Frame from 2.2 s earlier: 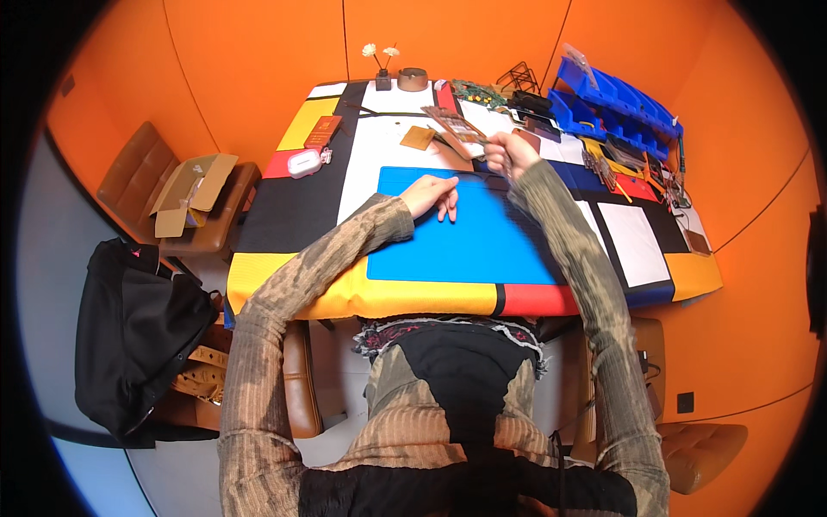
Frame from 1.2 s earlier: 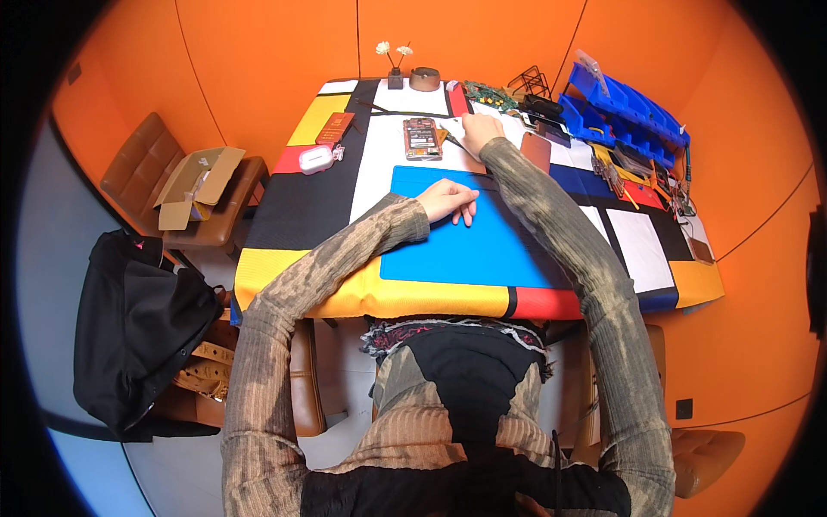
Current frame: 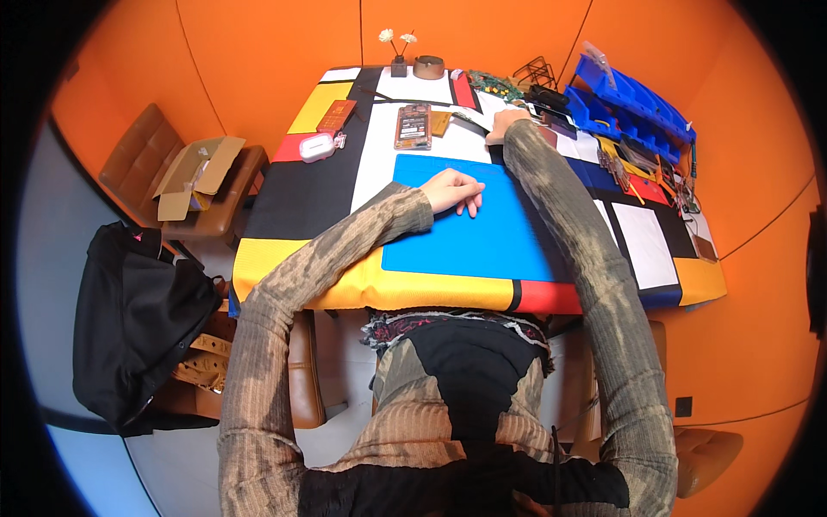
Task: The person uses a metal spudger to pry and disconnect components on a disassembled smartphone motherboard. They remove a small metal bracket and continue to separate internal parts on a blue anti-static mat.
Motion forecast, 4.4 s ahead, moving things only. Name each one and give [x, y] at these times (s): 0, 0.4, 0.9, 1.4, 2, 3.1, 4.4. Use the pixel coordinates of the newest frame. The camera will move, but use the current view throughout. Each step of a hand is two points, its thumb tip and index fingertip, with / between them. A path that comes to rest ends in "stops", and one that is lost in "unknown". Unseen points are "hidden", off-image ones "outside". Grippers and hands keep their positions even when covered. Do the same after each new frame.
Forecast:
phone screen panel with yellow and black back: [474, 123] [479, 110] [483, 83] [451, 115] [455, 128] [457, 155] [457, 149]
black phone chassis with motherboard: [474, 128] [479, 116] [492, 86] [463, 148] [467, 160] [480, 153] [525, 122]
left hand: [486, 186]/[477, 208] [485, 185]/[476, 208] [466, 157]/[469, 165] [450, 140]/[455, 134] [456, 147]/[454, 138] [467, 172]/[463, 145] [455, 151]/[455, 145]
right hand: [491, 144]/[505, 131] [503, 124]/[507, 121] [494, 112]/[510, 121] [470, 138]/[481, 151] [482, 130]/[484, 150] [479, 138]/[473, 166] [541, 121]/[529, 129]

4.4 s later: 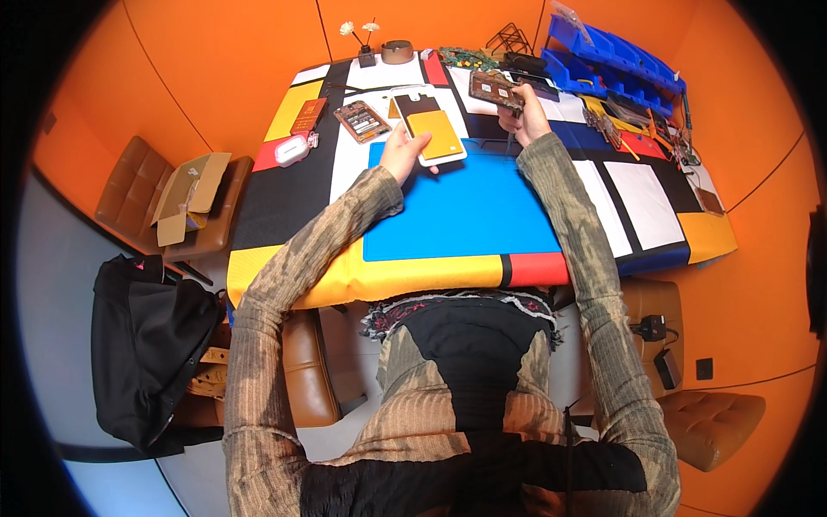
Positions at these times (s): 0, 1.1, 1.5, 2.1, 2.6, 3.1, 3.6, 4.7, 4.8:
phone screen panel with yellow and black back: [430, 128] [453, 109] stops
black phone chassis with motherboard: [496, 90] [513, 96] [459, 130] [446, 150] [451, 155] [468, 175] [468, 179] stops
left hand: [429, 130]/[429, 125] [430, 102]/[431, 104] [424, 127]/[420, 97] [425, 153]/[421, 144] [432, 156]/[426, 149] [444, 167]/[447, 164] [443, 181]/[450, 167] [425, 174]/[444, 163] [427, 173]/[445, 164]
right hand: [515, 87]/[503, 97] [530, 82]/[516, 86] [463, 127]/[461, 121] [457, 150]/[465, 145] [458, 155]/[462, 148] [496, 89]/[479, 94] [485, 97]/[464, 104] [477, 116]/[464, 133] [481, 120]/[470, 134]

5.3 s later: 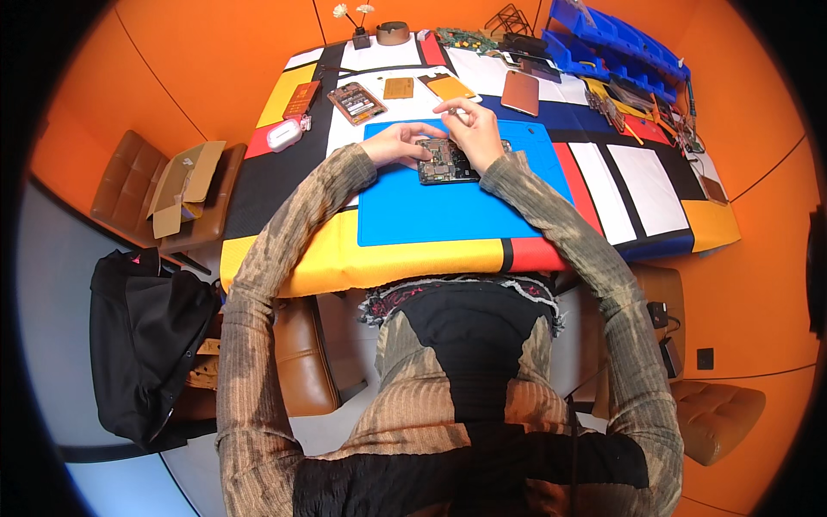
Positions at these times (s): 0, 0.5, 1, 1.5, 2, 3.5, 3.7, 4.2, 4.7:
right hand: [447, 114]/[438, 115] [465, 96]/[451, 124] [447, 105]/[450, 135] [443, 120]/[448, 103] [454, 134]/[460, 120] [453, 134]/[464, 120] [457, 136]/[466, 123] [457, 138]/[466, 124] [455, 137]/[460, 120]

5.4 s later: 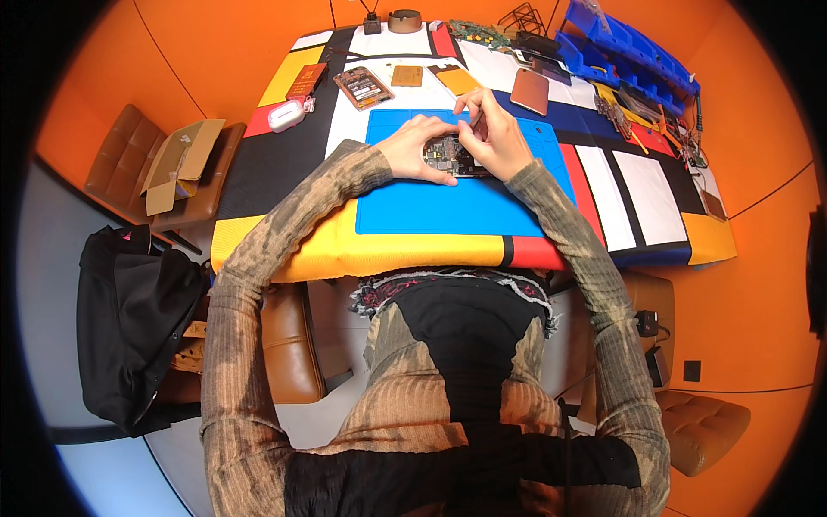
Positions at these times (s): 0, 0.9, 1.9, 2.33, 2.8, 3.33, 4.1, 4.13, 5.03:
black phone chassis with motherboard: [460, 156] [459, 159] [440, 160] [445, 160] [450, 165] stops
left hand: [449, 187]/[455, 134] [450, 185]/[454, 135] [440, 185]/[446, 143] [444, 187]/[448, 137] [444, 156]/[449, 139] stops
right hand: [460, 125]/[476, 118] [459, 129]/[470, 116] [448, 128]/[454, 109] [454, 128]/[462, 112] [454, 135]/[462, 111] [460, 135]/[467, 113] [463, 138]/[471, 117] stops

